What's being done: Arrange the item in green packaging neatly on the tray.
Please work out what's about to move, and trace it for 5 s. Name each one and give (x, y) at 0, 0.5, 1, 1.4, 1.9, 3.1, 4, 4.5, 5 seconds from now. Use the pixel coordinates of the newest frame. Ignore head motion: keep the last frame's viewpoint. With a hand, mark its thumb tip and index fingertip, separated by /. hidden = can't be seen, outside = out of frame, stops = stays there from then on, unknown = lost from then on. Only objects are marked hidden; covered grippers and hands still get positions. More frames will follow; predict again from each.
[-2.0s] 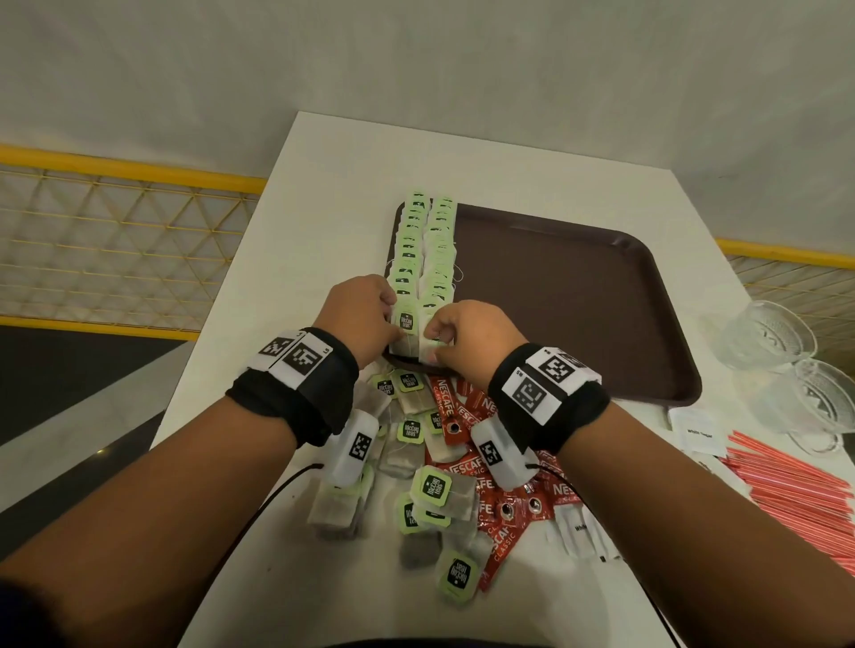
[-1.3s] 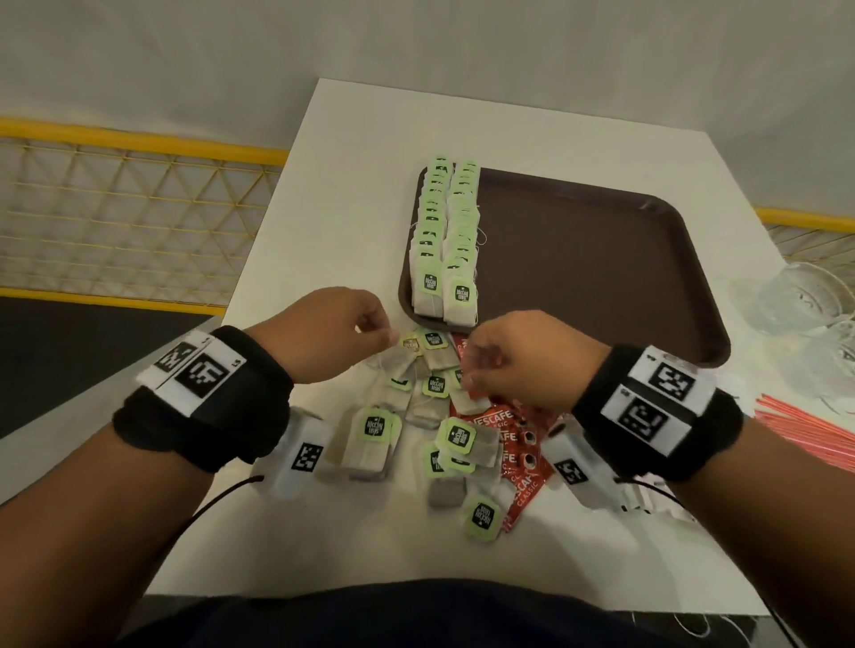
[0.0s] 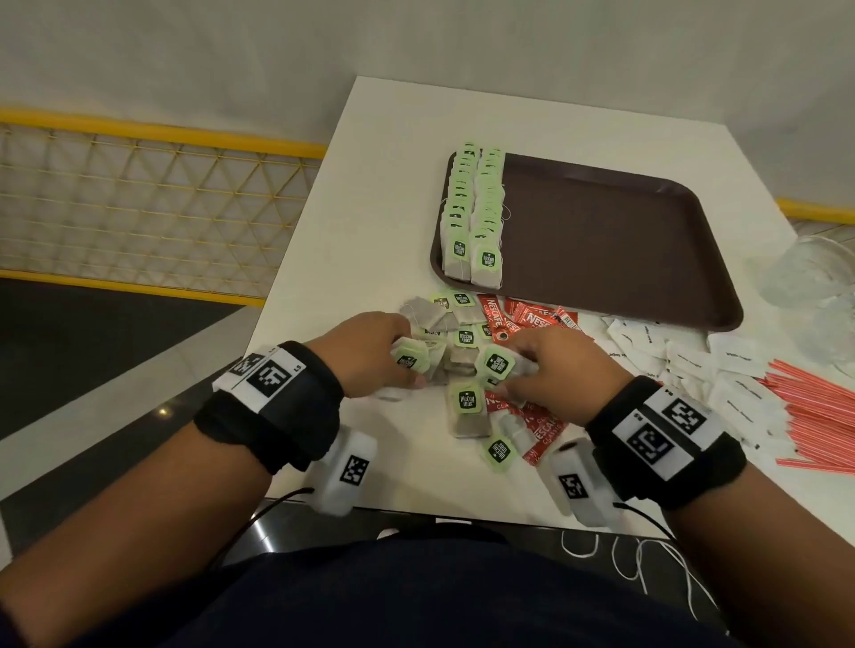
green-tagged tea bag: (501, 363) (480, 271) (460, 256) (486, 248) (460, 260) stops
bunch of green-tagged tea bags: (413, 357) (432, 287) (423, 259) (404, 250) (402, 249) (468, 183) (462, 140) (482, 145) (479, 156)
left hand: (424, 379)/(405, 358) (447, 281)/(460, 271) (445, 256)/(445, 247) (412, 242)/(406, 229) (409, 240)/(406, 227) (481, 174)/(481, 163) (468, 119)/(474, 128) (491, 127)/(498, 132) (477, 141)/(490, 147)
right hand: (498, 387)/(498, 374) (459, 290)/(454, 285) (441, 266)/(448, 277) (484, 244)/(495, 264) (461, 265)/(474, 266) (482, 202)/(494, 202) (523, 166)/(526, 170) (504, 122)/(504, 140) (520, 168)/(527, 168)

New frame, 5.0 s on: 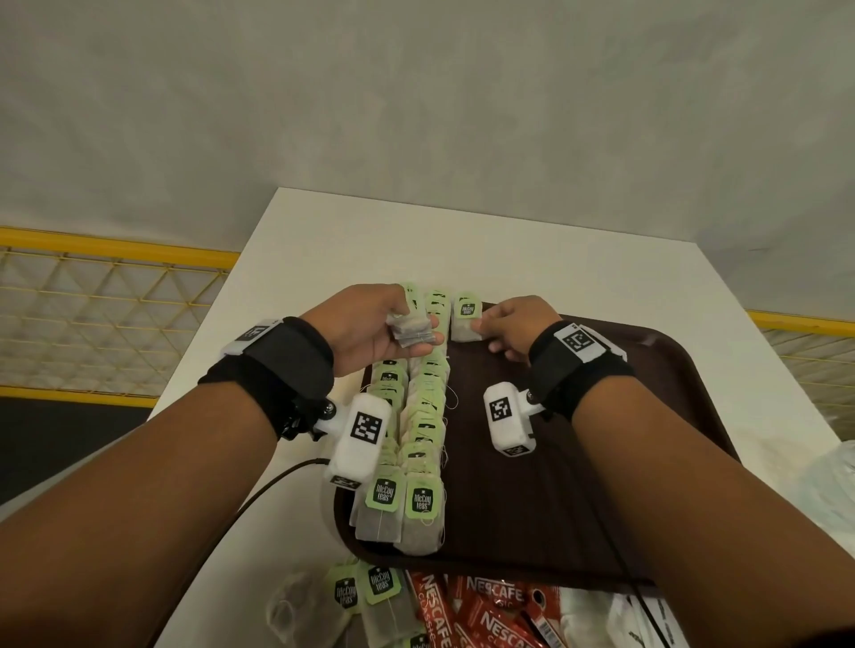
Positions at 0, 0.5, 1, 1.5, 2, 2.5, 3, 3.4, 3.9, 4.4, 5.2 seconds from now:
bunch of green-tagged tea bags: (412, 327) (417, 310) (417, 299) (407, 296) (399, 297) (412, 298) (397, 308) (410, 302) (409, 310) (431, 323) hidden
green-tagged tea bag: hidden hidden (437, 295) (462, 302) (465, 325) (465, 328) hidden hidden hidden hidden hidden
left hand: (408, 310)/(427, 312) (430, 308)/(431, 300) (434, 292)/(433, 288) (427, 303)/(418, 292) (410, 303)/(403, 293) (423, 305)/(422, 295) (397, 310)/(403, 304) (414, 297)/(423, 299) (408, 300)/(410, 311) (432, 321)/(412, 317) (408, 316)/(413, 315)
right hand: (471, 324)/(480, 325) (468, 290)/(471, 308) (443, 310)/(456, 307) (464, 314)/(476, 308) (470, 330)/(479, 332) (462, 288)/(469, 314) (471, 337)/(474, 338) (466, 299)/(485, 331) (476, 337)/(479, 338) (466, 327)/(486, 343) (461, 356)/(478, 357)

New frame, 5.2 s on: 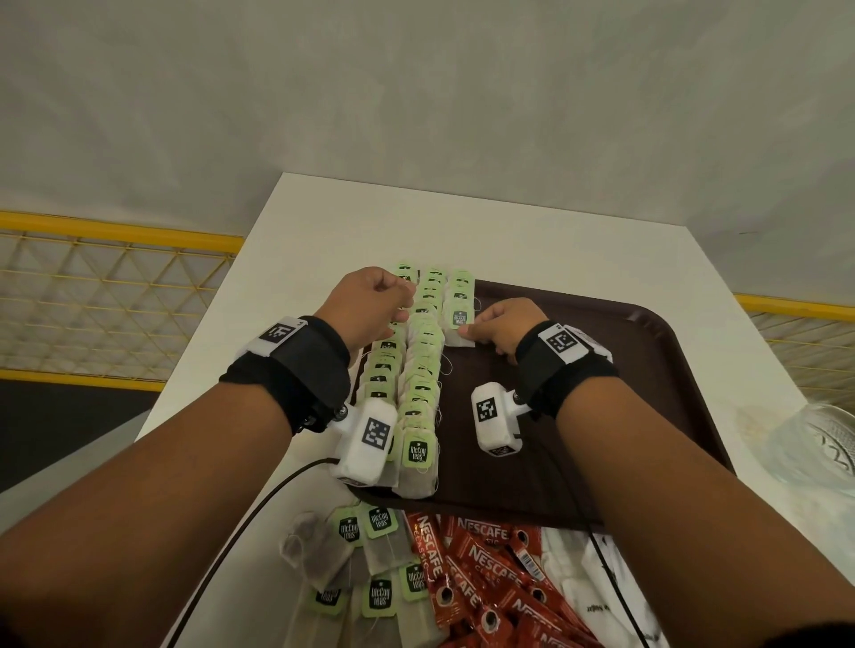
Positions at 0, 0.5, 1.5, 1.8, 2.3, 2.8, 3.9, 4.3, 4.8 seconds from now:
bunch of green-tagged tea bags: (350, 541) (350, 541) (325, 572) (320, 582) (325, 581) (336, 568) (435, 380) (430, 346) (387, 319)
left hand: (405, 288)/(411, 288) (405, 341)/(406, 344) (313, 580)/(313, 527) (316, 586)/(298, 548) (266, 562)/(282, 529) (268, 545)/(283, 523) (438, 338)/(468, 343) (449, 340)/(457, 328) (398, 307)/(409, 308)
right hand: (456, 328)/(472, 330) (450, 353)/(478, 361) (340, 585)/(369, 547) (333, 590)/(366, 579) (332, 586)/(363, 540) (347, 570)/(391, 571) (422, 382)/(441, 369) (451, 352)/(466, 347) (474, 352)/(480, 352)

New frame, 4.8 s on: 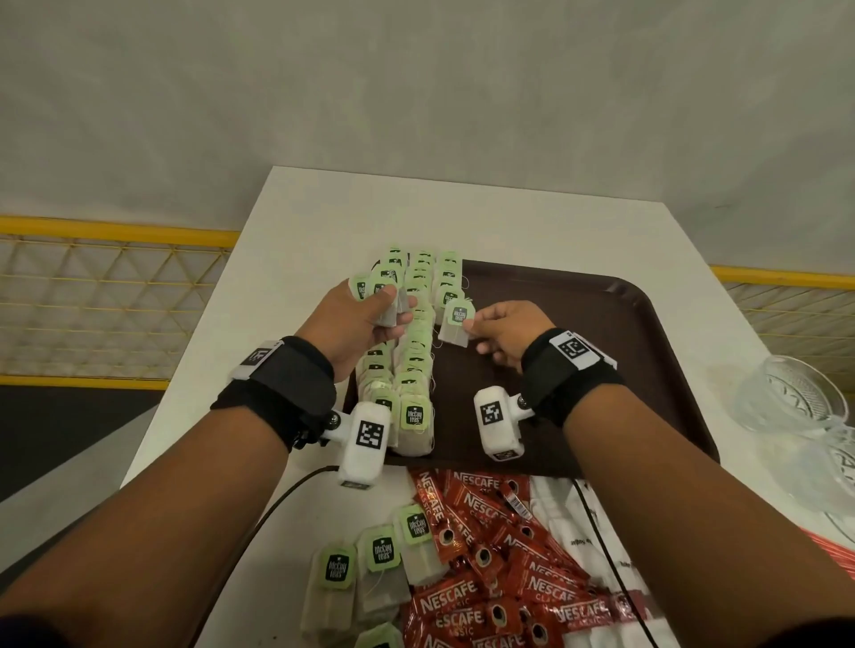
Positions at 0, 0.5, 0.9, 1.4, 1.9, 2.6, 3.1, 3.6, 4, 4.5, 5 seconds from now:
bunch of green-tagged tea bags: (381, 295) (385, 303) (402, 305) (384, 310) (400, 307) (395, 307) (421, 312) hidden hidden hidden hidden
left hand: (390, 284)/(400, 286) (392, 300)/(402, 299) (418, 303)/(429, 295) (397, 305)/(404, 302) (407, 309)/(418, 299) (405, 322)/(405, 313) (415, 312)/(420, 321) (392, 310)/(404, 313) (378, 332)/(389, 330) (336, 546)/(348, 519) (339, 632)/(334, 548)
right hand: (463, 325)/(469, 325) (450, 306)/(466, 318) (430, 290)/(432, 291) (450, 324)/(461, 322) (436, 294)/(442, 307) (454, 326)/(459, 328) (431, 314)/(433, 312) (452, 342)/(461, 353) (452, 340)/(474, 351) (402, 557)/(387, 542) (407, 555)/(397, 500)

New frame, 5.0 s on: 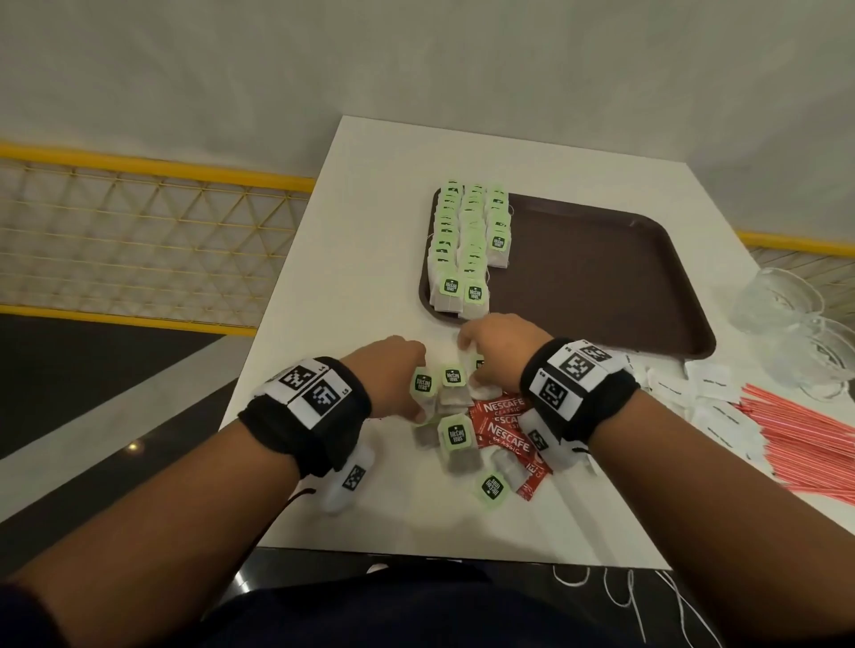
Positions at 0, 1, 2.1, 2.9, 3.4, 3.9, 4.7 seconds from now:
bunch of green-tagged tea bags: (442, 389) (440, 389) (451, 326) (487, 244) (470, 229) (442, 233) (458, 232)
left hand: (425, 418)/(418, 372) (434, 427)/(424, 385) (438, 306)/(446, 300) (483, 225)/(487, 221) (471, 217)/(469, 218) (446, 222)/(432, 218) (479, 233)/(471, 219)
right hand: (472, 379)/(462, 347) (447, 404)/(435, 351) (446, 349)/(453, 319) (488, 249)/(520, 225) (500, 247)/(511, 247) (500, 251)/(503, 243) (484, 234)/(494, 227)

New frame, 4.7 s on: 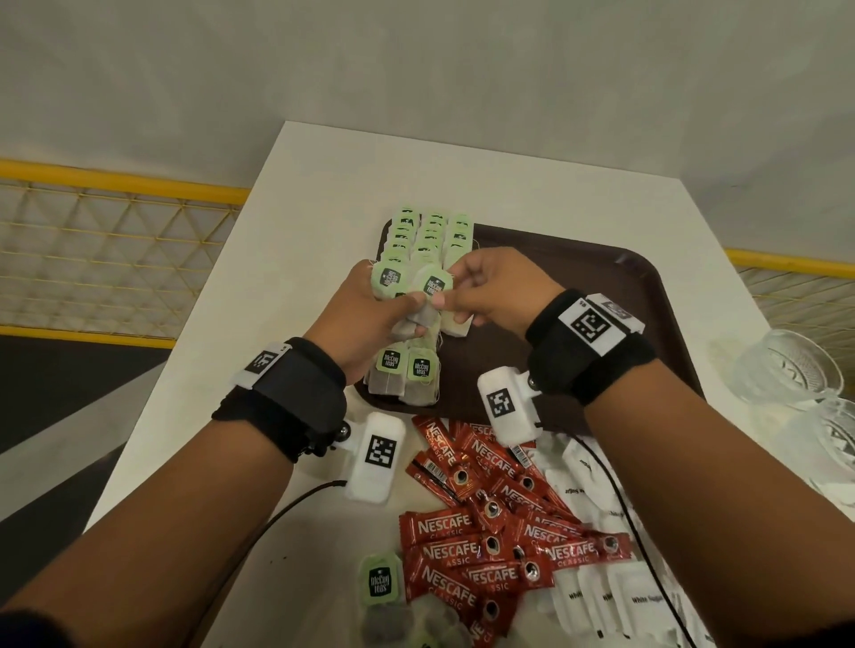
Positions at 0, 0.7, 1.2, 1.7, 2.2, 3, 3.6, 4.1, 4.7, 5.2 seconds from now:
bunch of green-tagged tea bags: (401, 291) (371, 297) (384, 299) (404, 308) (382, 309) (394, 301) (373, 308) (378, 319) (404, 335) hidden
green-tagged tea bag: (430, 293) (464, 322) (456, 331) (456, 331) hidden hidden hidden hidden hidden hidden
green-tagged tea bag: hidden hidden hidden (438, 299) (457, 330) (457, 353) hidden hidden hidden hidden
green-tagged tea bag: hidden hidden hidden hidden hidden (448, 310) (464, 329) (458, 350) (453, 347) hidden
left hand: (424, 298)/(415, 277) (389, 285)/(383, 274) (394, 298)/(389, 277) (425, 313)/(418, 291) (395, 309)/(387, 291) (426, 295)/(421, 287) (403, 305)/(397, 302) (394, 319)/(392, 315) (399, 330)/(402, 320) (411, 330)/(407, 328)
right hand: (430, 299)/(444, 287) (475, 316)/(478, 304) (464, 293)/(478, 297) (445, 304)/(451, 302) (463, 338)/(470, 333) (460, 313)/(469, 309) (478, 323)/(485, 325) (465, 361)/(477, 343) (447, 319)/(453, 323) (474, 357)/(477, 356)

